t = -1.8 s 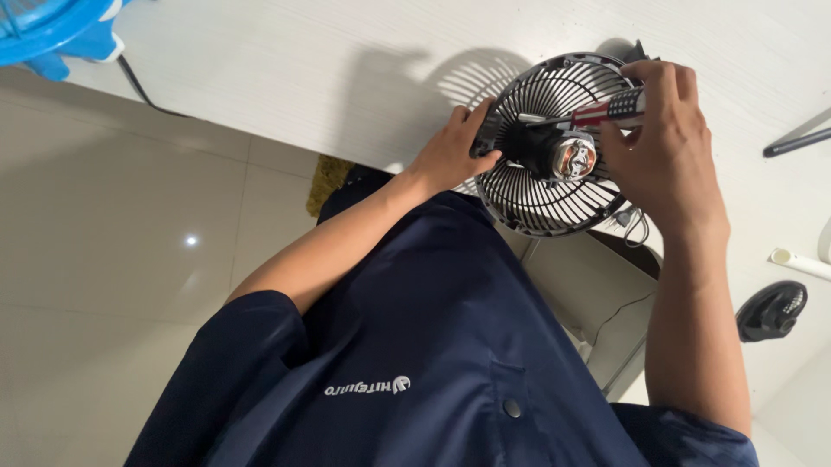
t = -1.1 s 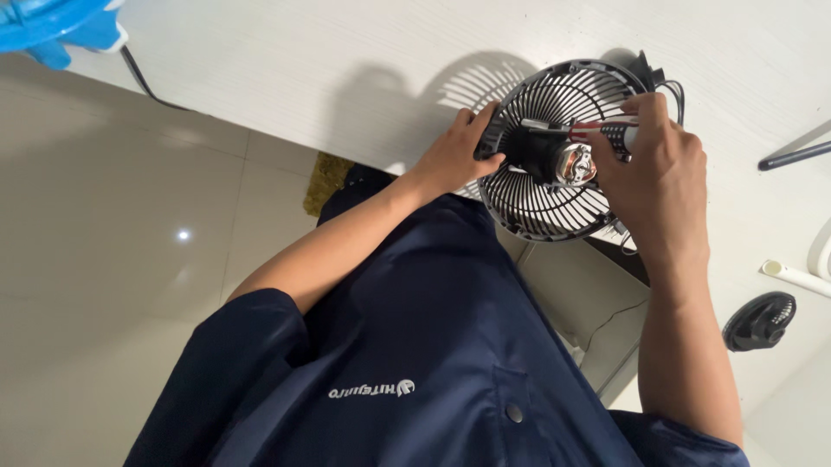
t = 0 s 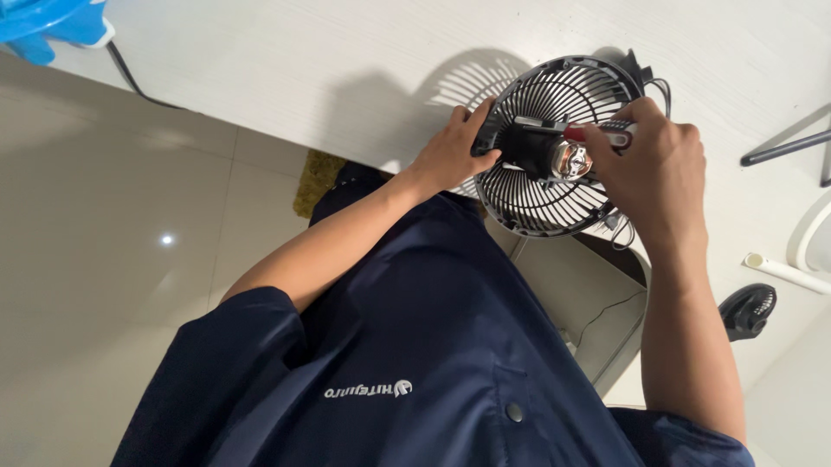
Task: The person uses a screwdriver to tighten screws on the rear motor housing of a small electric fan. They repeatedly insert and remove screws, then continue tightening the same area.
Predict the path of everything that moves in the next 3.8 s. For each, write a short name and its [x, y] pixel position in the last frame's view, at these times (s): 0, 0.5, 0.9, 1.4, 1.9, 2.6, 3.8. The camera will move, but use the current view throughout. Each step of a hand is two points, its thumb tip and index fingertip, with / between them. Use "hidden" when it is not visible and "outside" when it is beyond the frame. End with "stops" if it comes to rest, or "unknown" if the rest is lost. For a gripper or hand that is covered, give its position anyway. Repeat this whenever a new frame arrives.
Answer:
flag-patterned screwdriver: [586, 134] [577, 137] [577, 141] [584, 134] [582, 132] [576, 134] [562, 196]
right hand: [585, 137]/[619, 127] [583, 147]/[592, 127] [583, 158]/[589, 119] [585, 144]/[608, 96] [577, 129]/[612, 94] [576, 125]/[626, 80] [560, 200]/[587, 197]

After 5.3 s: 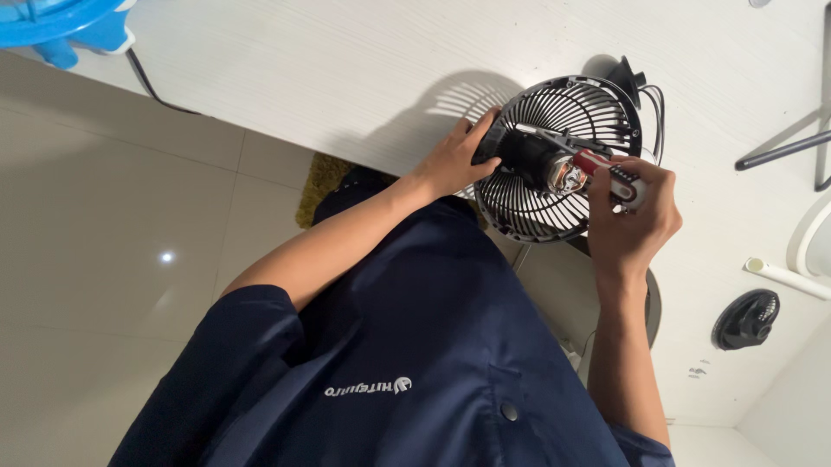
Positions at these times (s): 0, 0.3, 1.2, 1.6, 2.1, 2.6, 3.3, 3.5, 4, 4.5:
black and white electric fan: [557, 160] [556, 161] [555, 159] [554, 159] [554, 153] [551, 158] [556, 163] [581, 157] [588, 158] [589, 149]
flag-patterned screwdriver: [591, 165] [585, 165] [572, 155] [572, 153] [566, 149] [569, 149] [677, 166] [741, 211] [699, 224] [702, 216]
left hand: [496, 166]/[495, 107] [495, 166]/[493, 106] [494, 167]/[492, 106] [492, 166]/[489, 108] [492, 161]/[489, 102] [492, 165]/[488, 105] [495, 165]/[489, 100] [518, 164]/[513, 91] [559, 199]/[591, 128] [562, 190]/[589, 118]
right hand: [605, 169]/[624, 173] [597, 163]/[616, 167] [575, 155]/[591, 153] [580, 157]/[593, 156] [572, 161]/[595, 143] [572, 152]/[597, 136] [714, 174]/[765, 165] [788, 227]/outside [723, 224]/[759, 230] [723, 211]/[750, 220]

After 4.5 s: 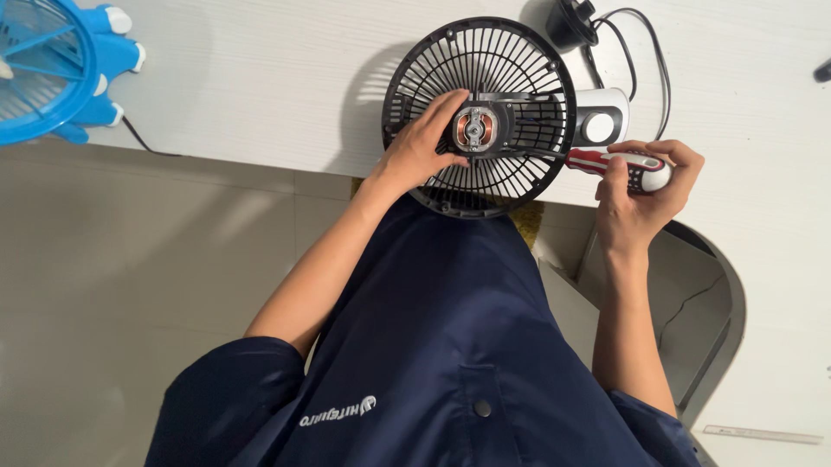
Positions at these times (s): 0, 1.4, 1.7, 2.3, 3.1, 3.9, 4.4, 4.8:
flag-patterned screwdriver: [597, 162] [507, 181] [524, 170] [587, 139] [577, 133] [540, 115] [523, 107] [560, 95]
right hand: [618, 151]/[650, 154] [493, 196]/[500, 166] [511, 173]/[536, 146] [604, 135]/[639, 129] [589, 132]/[622, 123] [534, 130]/[555, 98] [507, 107]/[534, 84] [551, 90]/[593, 57]

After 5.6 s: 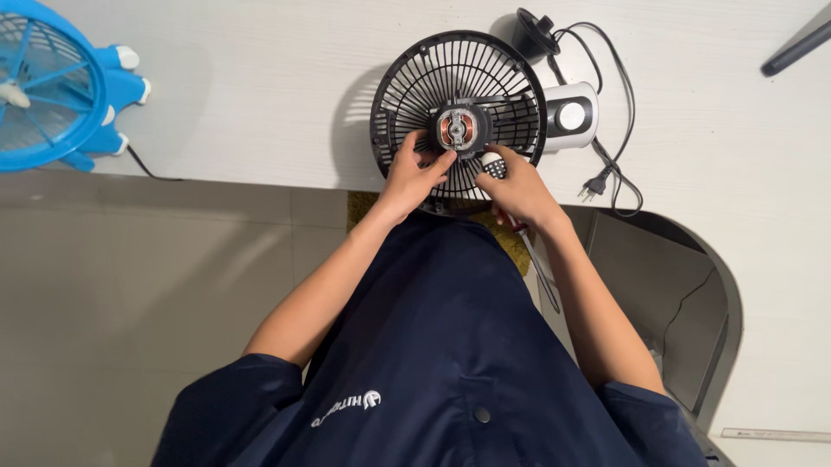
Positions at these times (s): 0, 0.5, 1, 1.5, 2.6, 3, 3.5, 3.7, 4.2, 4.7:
black and white electric fan: [461, 125] [462, 131] [460, 143] [456, 142] [468, 136] stops
flag-patterned screwdriver: [512, 213] [510, 214] [502, 206] [493, 196] [489, 191] [486, 189] [488, 191] [490, 189] stops
left hand: [452, 152]/[433, 132] [454, 161]/[432, 142] [449, 172]/[434, 136] [447, 171]/[434, 140] [465, 105]/[457, 112] [478, 106]/[473, 107] [482, 118]/[469, 104] [483, 118]/[482, 106] [445, 178]/[475, 103] [461, 185]/[473, 109]
right hand: [483, 182]/[487, 152] [478, 185]/[486, 162] [481, 194]/[486, 174] [478, 197]/[483, 176] [468, 189]/[486, 178] [467, 186]/[486, 177] [470, 190]/[489, 181] [472, 190]/[490, 180] [469, 183]/[491, 172] [468, 183]/[488, 170]

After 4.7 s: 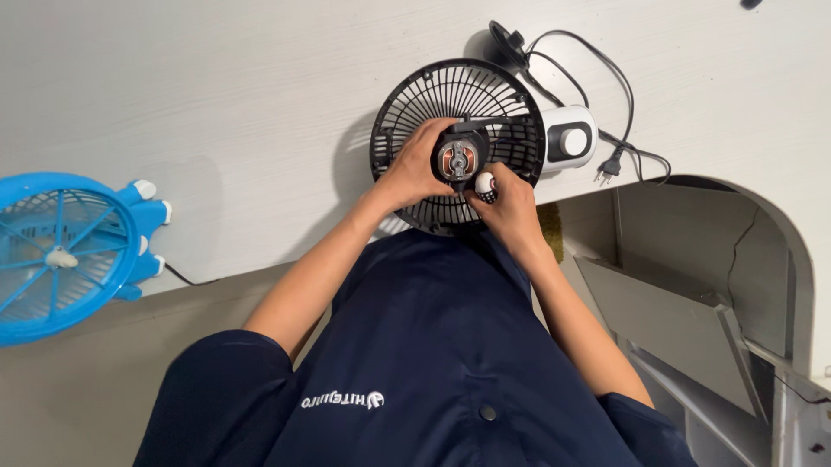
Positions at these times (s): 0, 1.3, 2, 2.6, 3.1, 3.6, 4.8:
flag-patterned screwdriver: [487, 189] [489, 191] [504, 178] [498, 179] [492, 183] [494, 182] [501, 185]
left hand: [459, 196]/[455, 121] [454, 189]/[465, 102] [457, 189]/[456, 108] [455, 184]/[451, 109] [457, 186]/[452, 111] [455, 189]/[453, 113] [465, 194]/[457, 124]
right hand: [466, 193]/[483, 177] [467, 190]/[483, 177] [475, 193]/[494, 174] [473, 194]/[489, 173] [471, 197]/[481, 172] [473, 196]/[483, 170] [484, 200]/[492, 176]

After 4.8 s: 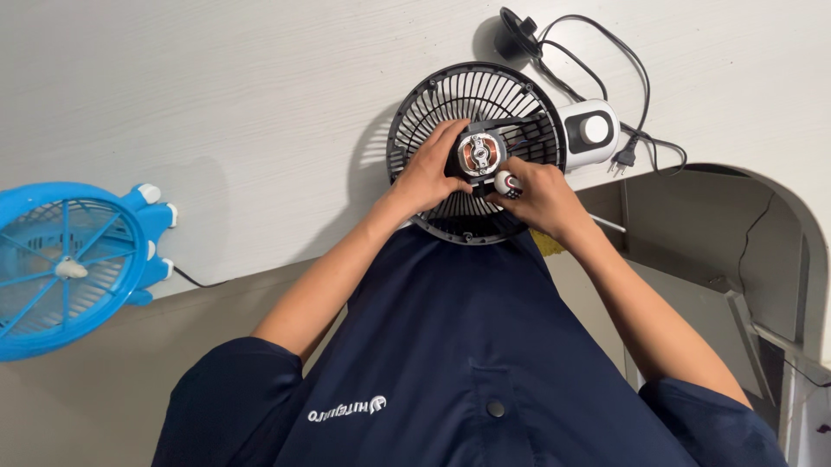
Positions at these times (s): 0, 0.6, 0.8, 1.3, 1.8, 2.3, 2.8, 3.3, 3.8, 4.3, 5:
black and white electric fan: [478, 153] [476, 155] [475, 156] [475, 154] [480, 154] [476, 153] [474, 154] [474, 156] [473, 154] [490, 149] [533, 53]
flag-patterned screwdriver: [509, 185] [530, 188] [548, 254] [504, 256] [507, 245] [502, 242] [500, 245] [514, 249] [562, 257] [632, 265] [740, 288]
left hand: [472, 193]/[468, 121] [475, 206]/[462, 117] [470, 205]/[458, 116] [462, 200]/[457, 116] [445, 174]/[462, 120] [437, 167]/[457, 119] [446, 176]/[454, 120] [468, 207]/[456, 119] [481, 196]/[466, 115] [508, 194]/[483, 107] [670, 274]/[668, 272]
right hand: [490, 200]/[500, 176] [506, 193]/[518, 180] [525, 201]/[526, 188] [479, 207]/[486, 192] [493, 187]/[492, 194] [488, 188]/[490, 199] [488, 190]/[488, 197] [500, 194]/[490, 189] [549, 198]/[535, 184] [637, 202]/[629, 187] [798, 280]/[781, 280]

